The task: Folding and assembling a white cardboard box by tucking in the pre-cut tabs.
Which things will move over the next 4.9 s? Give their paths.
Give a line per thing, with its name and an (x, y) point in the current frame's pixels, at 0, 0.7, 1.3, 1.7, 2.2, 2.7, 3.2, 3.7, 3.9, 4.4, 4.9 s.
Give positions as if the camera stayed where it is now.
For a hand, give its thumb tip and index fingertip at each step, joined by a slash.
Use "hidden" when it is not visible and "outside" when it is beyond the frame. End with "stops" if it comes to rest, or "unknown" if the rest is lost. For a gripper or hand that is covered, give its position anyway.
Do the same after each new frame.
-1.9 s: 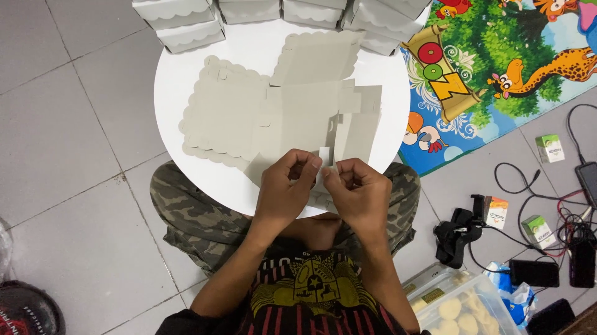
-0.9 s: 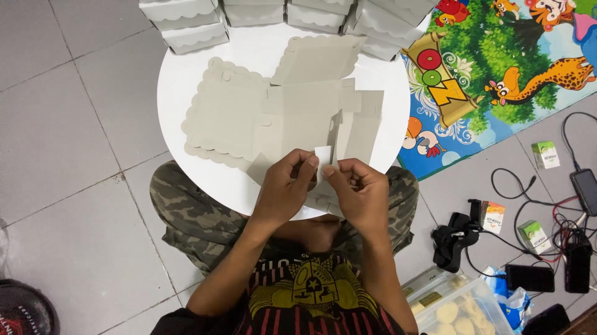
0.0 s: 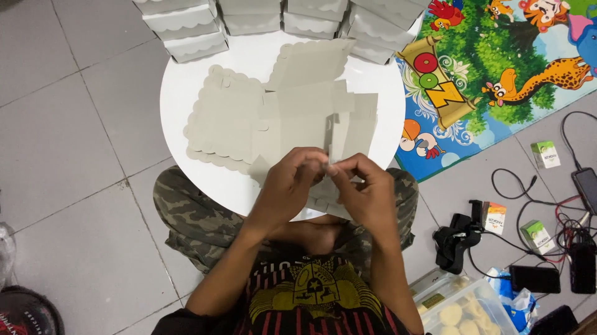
white scalloped cardboard box: (306, 126) (328, 151) (283, 139) (277, 136) (281, 131) (277, 120) (273, 116) (278, 120) (278, 119) (283, 140) (305, 137)
left hand: (314, 166)/(328, 161) (317, 187)/(296, 126) (286, 167)/(291, 154) (289, 134)/(280, 129) (313, 144)/(312, 138) (311, 141)/(310, 135) (305, 139)/(305, 136) (306, 142)/(319, 135) (310, 138)/(305, 124) (328, 142)/(325, 136) (335, 189)/(337, 146)
right hand: (332, 167)/(333, 169) (300, 231)/(364, 154) (322, 172)/(334, 145) (342, 152)/(341, 140) (334, 135)/(337, 137) (334, 130)/(338, 134) (326, 139)/(331, 135) (328, 143)/(336, 132) (318, 148)/(336, 124) (343, 145)/(342, 127) (362, 122)/(355, 100)

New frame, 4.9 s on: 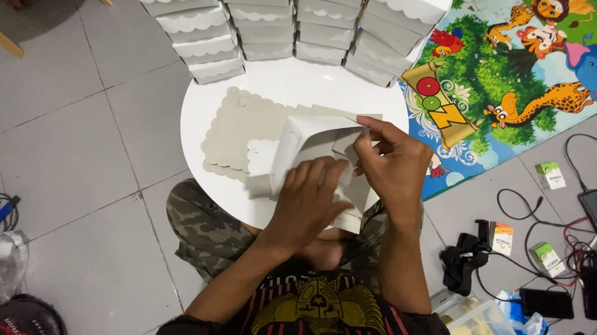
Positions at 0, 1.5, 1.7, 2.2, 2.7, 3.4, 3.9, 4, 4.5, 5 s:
white scalloped cardboard box: (315, 151) (355, 130) (348, 136) (353, 143) (344, 159) (310, 184) (300, 170) (300, 174) (311, 173) (314, 151)
left hand: (343, 201)/(345, 160) (338, 188)/(332, 173) (330, 195)/(305, 146) (340, 218)/(322, 160) (318, 194)/(312, 171) (302, 215)/(296, 201) (290, 208)/(279, 212) (292, 203)/(281, 205) (296, 188)/(301, 183) (321, 165)/(316, 169)
right hand: (368, 137)/(361, 118) (365, 162)/(360, 149) (356, 172)/(348, 167) (355, 177)/(360, 154) (382, 184)/(339, 208) (327, 226)/(309, 153) (330, 216)/(321, 143) (331, 215)/(315, 156) (336, 209)/(323, 204) (334, 177)/(317, 184)

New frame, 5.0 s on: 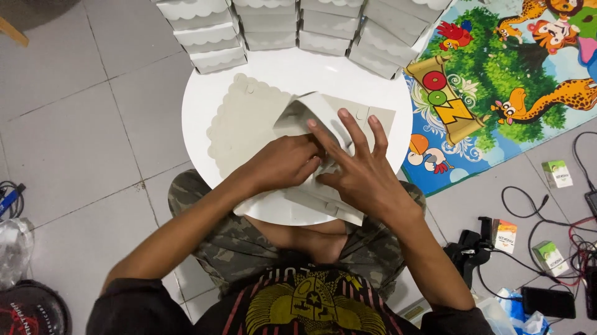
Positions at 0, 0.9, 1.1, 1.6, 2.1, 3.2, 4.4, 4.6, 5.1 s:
white scalloped cardboard box: (315, 144) (301, 157) (304, 159) (303, 159) (303, 158) (313, 152) (334, 161) (339, 161) (285, 122)
left hand: (321, 159)/(317, 163) (323, 132)/(323, 131) (322, 131)/(324, 131) (321, 129)/(322, 130) (321, 128)/(324, 128) (323, 136)/(319, 133) (292, 191)/(317, 173) (305, 170)/(313, 172) (312, 141)/(319, 157)
right hand: (335, 170)/(317, 178) (338, 152)/(343, 141) (336, 151)/(347, 140) (332, 149)/(344, 148) (331, 148)/(335, 150) (341, 138)/(327, 129) (378, 128)/(370, 98) (397, 123)/(393, 99) (310, 184)/(339, 151)

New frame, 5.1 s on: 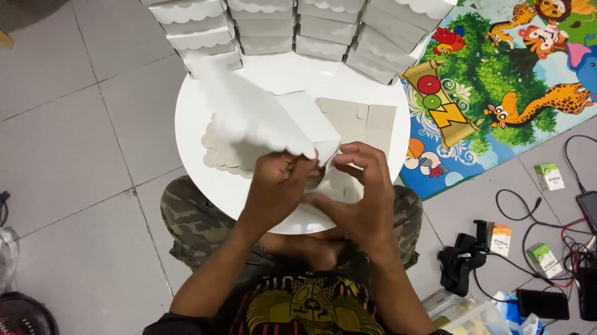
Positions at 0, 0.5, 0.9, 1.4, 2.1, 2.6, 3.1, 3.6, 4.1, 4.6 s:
white scalloped cardboard box: (285, 130) (280, 163) (272, 166) (271, 165) (272, 166) (279, 164) (281, 166) (279, 165) (286, 203) (317, 162)
left hand: (312, 150)/(319, 167) (294, 169)/(297, 174) (296, 172)/(298, 173) (280, 170)/(282, 166) (303, 182)/(306, 168) (306, 187)/(311, 166) (318, 181)/(316, 181) (310, 170)/(314, 175) (311, 184)/(320, 180) (284, 159)/(282, 153)
right hand: (310, 194)/(340, 160) (338, 158)/(343, 160) (335, 157)/(338, 160) (335, 157)/(337, 160) (330, 158)/(333, 162) (329, 160)/(332, 163) (331, 164)/(333, 163) (324, 169)/(327, 167) (319, 189)/(339, 158) (349, 152)/(338, 150)

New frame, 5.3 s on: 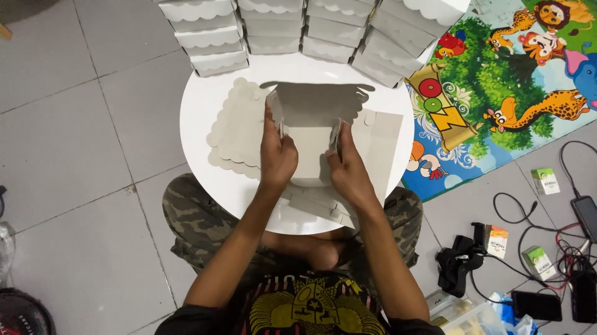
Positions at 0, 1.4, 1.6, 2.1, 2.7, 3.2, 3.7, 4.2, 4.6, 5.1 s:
white scalloped cardboard box: (310, 135) (297, 139) (295, 145) (295, 156) (295, 162) (291, 155) (301, 163) (308, 160) (319, 157) (310, 163)
left hand: (286, 142)/(266, 101) (322, 153)/(321, 149) (323, 159)/(323, 154) (319, 158)/(316, 151) (320, 155)/(319, 149) (318, 167)/(318, 164) (330, 180)/(330, 177) (330, 178)/(339, 173) (350, 201)/(341, 169) (349, 193)/(345, 187)
right hand: (330, 155)/(346, 122) (341, 152)/(342, 152) (339, 152)/(340, 154) (334, 154)/(337, 155) (332, 153)/(342, 153) (333, 167)/(338, 170) (337, 175)/(344, 176) (347, 176)/(351, 174) (346, 176)/(357, 172) (351, 192)/(359, 165)

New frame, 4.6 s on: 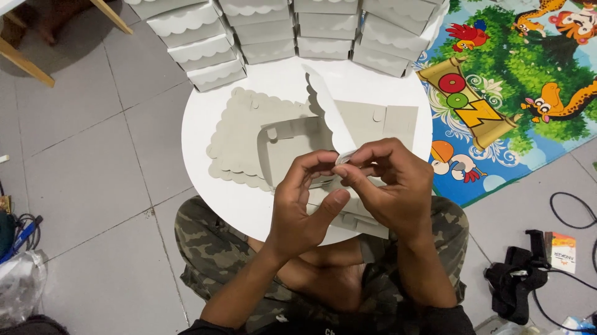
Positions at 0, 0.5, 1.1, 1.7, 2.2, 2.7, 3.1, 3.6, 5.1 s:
white scalloped cardboard box: (306, 144) (297, 153) (305, 145) (302, 146) (314, 144) (309, 142) (308, 139) (303, 135) (266, 159)
left hand: (346, 192)/(334, 157) (343, 183)/(341, 178) (322, 202)/(327, 207) (324, 181)/(326, 181) (342, 171)/(338, 164) (351, 170)/(343, 164) (348, 166)/(342, 162) (349, 167)/(346, 160) (321, 199)/(319, 183)
right hand: (341, 165)/(354, 158) (350, 184)/(356, 150) (345, 181)/(354, 136) (329, 198)/(348, 174) (357, 184)/(352, 172) (360, 176)/(361, 166) (357, 171)/(361, 163) (355, 172)/(359, 164) (332, 185)/(338, 192)

